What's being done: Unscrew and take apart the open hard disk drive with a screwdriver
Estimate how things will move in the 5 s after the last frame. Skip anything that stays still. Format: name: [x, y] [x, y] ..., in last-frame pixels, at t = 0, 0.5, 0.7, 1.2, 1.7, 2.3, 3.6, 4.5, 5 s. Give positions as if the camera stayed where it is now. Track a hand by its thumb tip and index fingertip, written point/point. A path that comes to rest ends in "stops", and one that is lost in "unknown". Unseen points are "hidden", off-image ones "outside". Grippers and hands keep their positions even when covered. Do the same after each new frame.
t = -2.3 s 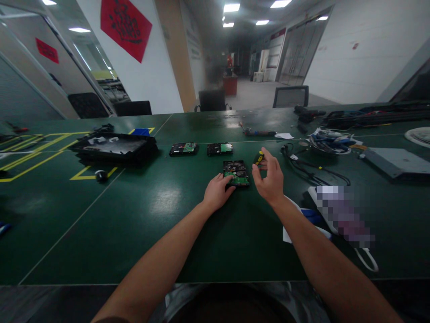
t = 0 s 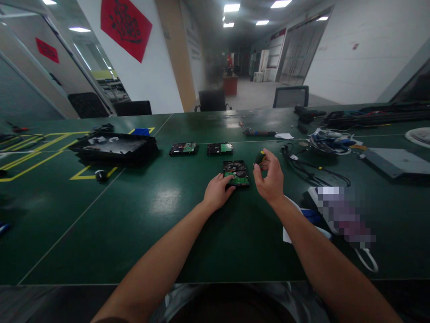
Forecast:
right hand: [256, 166]/[265, 149] [255, 167]/[264, 149] [256, 167]/[264, 148] [255, 167]/[263, 149] [256, 167]/[264, 148] [254, 167]/[264, 147] [256, 167]/[264, 147] [258, 161]/[258, 155] [267, 156]/[256, 156]

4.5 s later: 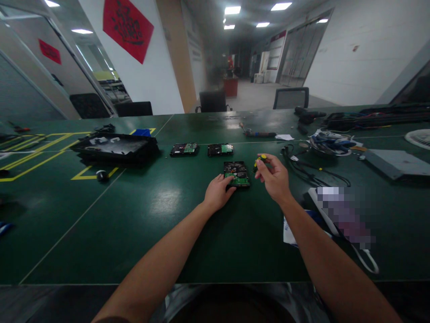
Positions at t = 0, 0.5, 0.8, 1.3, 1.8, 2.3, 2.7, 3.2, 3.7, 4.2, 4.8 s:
right hand: [259, 162]/[258, 156] [268, 157]/[257, 156] [269, 155]/[262, 160] [267, 155]/[261, 162] [264, 157]/[257, 163] [266, 156]/[256, 161] [264, 157]/[256, 159] [266, 156]/[257, 160] [268, 156]/[259, 157] [263, 158]/[262, 160] [264, 158]/[260, 157]

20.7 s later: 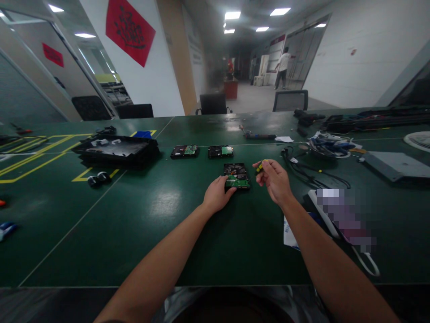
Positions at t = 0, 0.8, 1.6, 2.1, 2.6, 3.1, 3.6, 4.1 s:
right hand: [263, 162]/[260, 164] [265, 160]/[257, 160] [265, 161]/[260, 164] [264, 162]/[258, 164] [263, 162]/[258, 161] [265, 164]/[265, 152] [270, 163]/[261, 158] [253, 163]/[249, 165]

